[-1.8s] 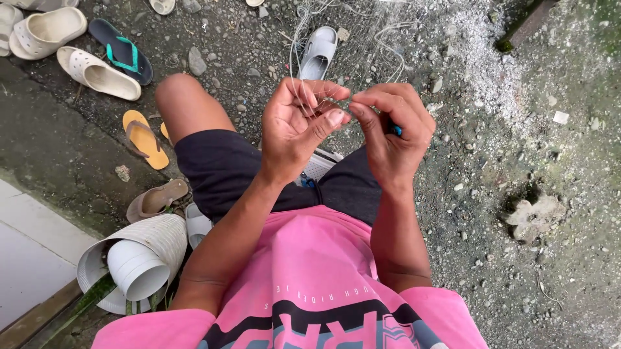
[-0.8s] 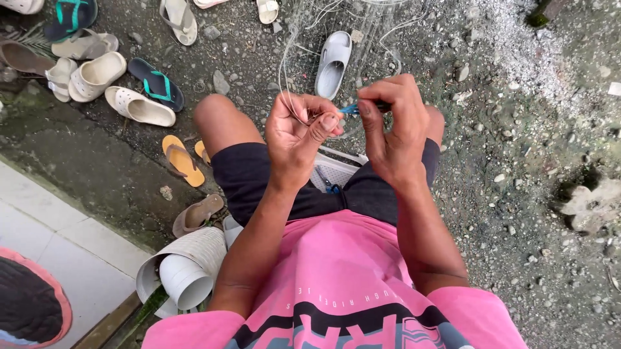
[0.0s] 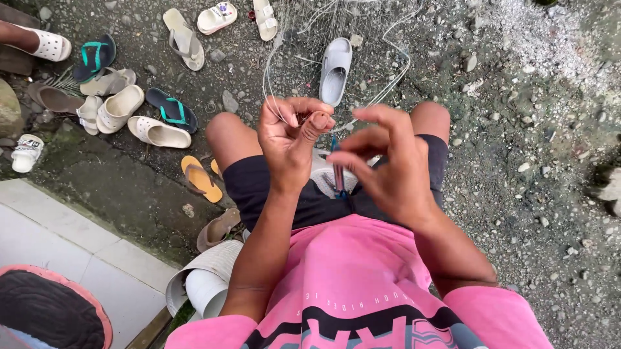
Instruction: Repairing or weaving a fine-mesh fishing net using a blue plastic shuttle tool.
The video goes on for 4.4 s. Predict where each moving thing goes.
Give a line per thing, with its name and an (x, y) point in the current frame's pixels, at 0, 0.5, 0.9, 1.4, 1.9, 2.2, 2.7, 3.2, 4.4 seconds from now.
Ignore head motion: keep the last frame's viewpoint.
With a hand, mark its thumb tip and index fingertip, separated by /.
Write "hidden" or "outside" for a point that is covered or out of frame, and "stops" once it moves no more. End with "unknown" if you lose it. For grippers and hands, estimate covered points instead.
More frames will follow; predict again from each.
blue plastic netting shuttle: (338, 167) (357, 120) (404, 122) (377, 220) (368, 128) (363, 133) (336, 140) (474, 79) (374, 99)
fine-mesh fishing net with white edge cord: (306, 53) (307, 59) (303, 62) (312, 68) (306, 69) (304, 70) (305, 61) (300, 66) (305, 56)
left hand: (322, 112)/(295, 121) (328, 114)/(301, 125) (325, 121)/(302, 131) (337, 130)/(314, 145) (332, 157)/(300, 141) (317, 144)/(305, 135) (313, 134)/(312, 134) (328, 130)/(304, 136) (331, 123)/(305, 134)
right hand: (329, 158)/(358, 114) (350, 123)/(358, 105) (373, 134)/(390, 101) (371, 212)/(337, 197) (349, 125)/(352, 117) (342, 131)/(346, 127) (336, 153)/(322, 129) (434, 90)/(430, 90) (354, 98)/(366, 99)

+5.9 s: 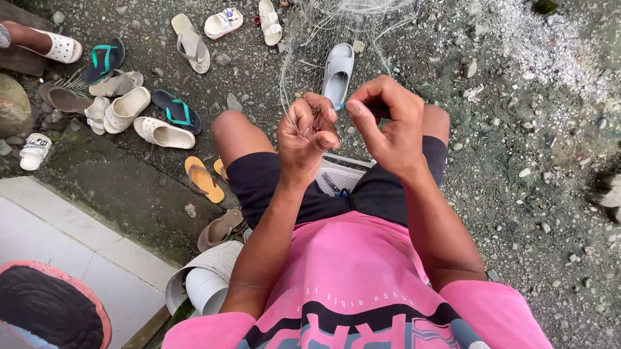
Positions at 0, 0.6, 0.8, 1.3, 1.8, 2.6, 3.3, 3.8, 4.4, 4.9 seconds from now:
blue plastic netting shuttle: (369, 106) (357, 108) (435, 140) (367, 163) (353, 194) (358, 199) hidden hidden (320, 99) (313, 187)
fine-mesh fishing net with white edge cord: (309, 50) (311, 50) (309, 46) (286, 52) (288, 71) (287, 75) (293, 45) (318, 29) (321, 30) (299, 39)
left hand: (339, 136)/(305, 136) (329, 111)/(322, 98) (331, 97)/(343, 89) (284, 91)/(299, 104) (315, 115)/(299, 128) (323, 109)/(295, 122) (307, 109)/(282, 126) (312, 101)/(288, 126) (311, 93)/(299, 118) (286, 90)/(267, 114)
right hand: (351, 99)/(354, 104) (347, 114)/(345, 93) (431, 143)/(437, 153) (355, 161)/(346, 145) (353, 178)/(329, 166) (347, 188)/(328, 176) (400, 110)/(366, 101) (411, 83)/(375, 60) (323, 95)/(314, 104) (318, 182)/(306, 166)

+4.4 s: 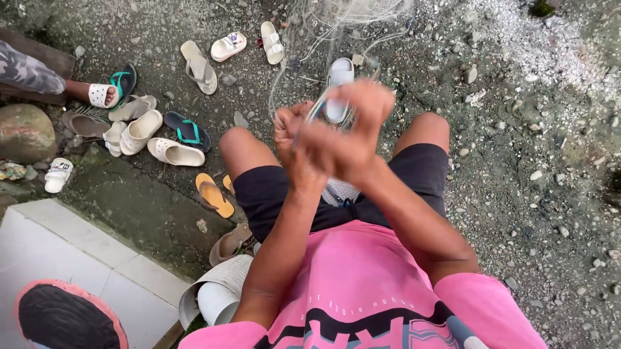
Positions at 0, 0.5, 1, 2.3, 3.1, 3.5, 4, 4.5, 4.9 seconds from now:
blue plastic netting shuttle: (312, 114) (312, 198) (342, 129) (393, 99) (333, 120) (288, 210) (316, 115) (315, 113) (303, 132)
fine-mesh fishing net with white edge cord: (312, 50) (293, 60) (280, 69) (292, 80) (295, 80) (289, 71) (288, 85) (283, 84) (287, 79)
left hand: (307, 108)/(297, 132) (284, 107)/(267, 131) (285, 124)/(261, 132) (302, 130)/(278, 139) (318, 139)/(285, 140) (314, 137)/(283, 145) (283, 124)/(276, 144) (282, 122)/(277, 144) (294, 126)/(275, 138)
right hand: (315, 111)/(307, 120) (317, 193)/(304, 178) (328, 120)/(326, 122) (366, 111)/(375, 82) (331, 119)/(334, 114) (288, 256)/(271, 251) (314, 99)/(321, 109) (312, 105)/(322, 107) (291, 141)/(279, 143)

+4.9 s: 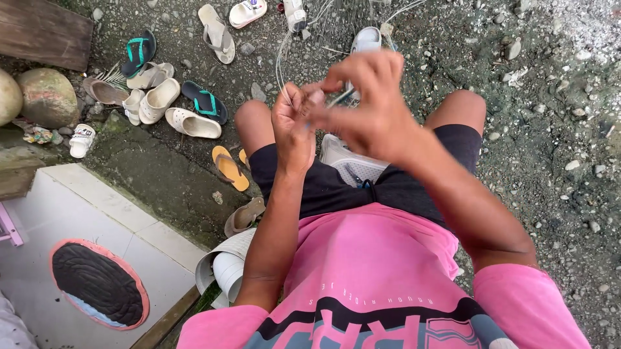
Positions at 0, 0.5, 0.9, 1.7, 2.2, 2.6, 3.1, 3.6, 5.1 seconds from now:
blue plastic netting shuttle: (332, 104) (336, 139) (298, 162) (330, 176) (349, 134) (364, 101) (386, 93) (392, 87) (406, 109)
fine-mesh fishing net with white edge cord: (315, 43) (312, 45) (302, 47) (297, 54) (295, 64) (322, 55) (354, 21) (366, 7) (307, 48)
left hand: (320, 98)/(298, 110) (325, 98)/(296, 106) (324, 95)/(294, 105) (333, 106)/(303, 116) (322, 102)/(302, 120) (332, 91)/(311, 113) (341, 67)/(328, 96) (347, 69)/(329, 96) (290, 94)/(303, 102)
right hand: (318, 114)/(304, 116) (329, 142)/(322, 126) (284, 163)/(280, 126) (297, 165)/(288, 147) (374, 111)/(371, 80) (357, 96)/(361, 96) (379, 83)/(381, 82) (361, 83)/(357, 74) (381, 104)/(380, 96)

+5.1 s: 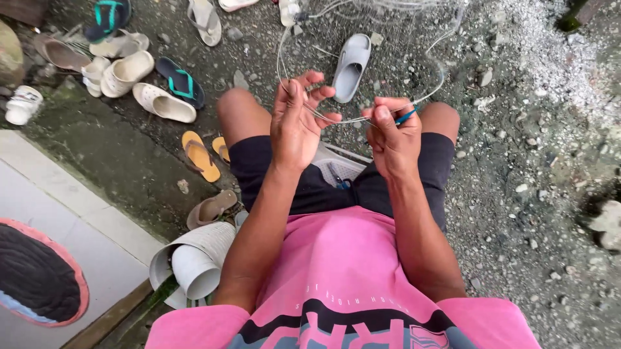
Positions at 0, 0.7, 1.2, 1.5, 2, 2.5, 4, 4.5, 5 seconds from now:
blue plastic netting shuttle: (403, 117) (407, 118) (411, 122) (420, 128) (392, 111) (347, 105) (382, 111) (383, 100) (440, 131)
fine-mesh fishing net with white edge cord: (315, 41) (315, 65) (328, 95) (345, 83) (312, 79) (332, 63) (347, 41) (344, 45) (352, 52)
left hand: (293, 85)/(304, 95) (333, 109)/(321, 104) (345, 112)/(338, 115) (354, 103)/(360, 108) (324, 102)/(327, 111) (341, 104)/(349, 106) (341, 79)/(351, 107) (343, 82)/(344, 108) (361, 86)/(353, 99)
right hand: (379, 109)/(379, 101) (385, 112)/(386, 106) (387, 116)/(389, 111) (398, 119)/(404, 115) (397, 114)/(387, 85) (349, 105)/(341, 92) (387, 113)/(388, 105) (370, 95)/(370, 91) (441, 129)/(436, 132)

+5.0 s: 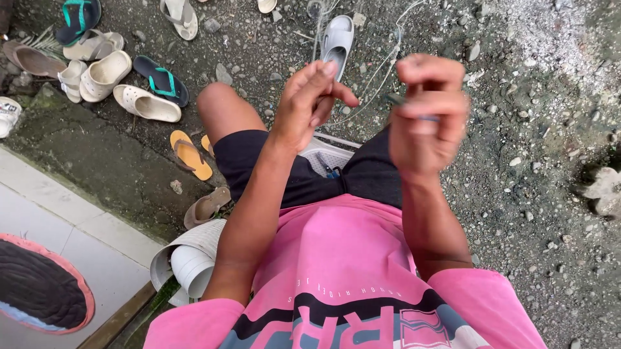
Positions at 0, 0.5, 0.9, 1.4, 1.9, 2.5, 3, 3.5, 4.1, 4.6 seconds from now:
blue plastic netting shuttle: (412, 110) (403, 89) (411, 62) (416, 78) (362, 170) (325, 91) (311, 92) (344, 180) (364, 78) (378, 91)
fine-mesh fishing net with white edge cord: (320, 33) (319, 27) (306, 29) (299, 32) (289, 38) (277, 50) (290, 43) (277, 37) (288, 34) (290, 37)
left hand: (333, 69)/(328, 83) (331, 54)/(331, 71) (308, 62)/(318, 76) (301, 68)/(310, 81) (330, 120)/(299, 101) (293, 95)/(298, 113) (301, 93)/(309, 105) (278, 72)/(288, 94) (282, 73)/(290, 89) (309, 90)/(302, 85)
right hand: (413, 108)/(408, 111) (386, 83)/(387, 83) (392, 43)/(394, 49) (393, 61)/(395, 67) (339, 190)/(324, 151) (326, 92)/(326, 82) (310, 93)/(305, 83) (325, 167)/(343, 177) (336, 77)/(331, 64) (346, 85)/(343, 85)

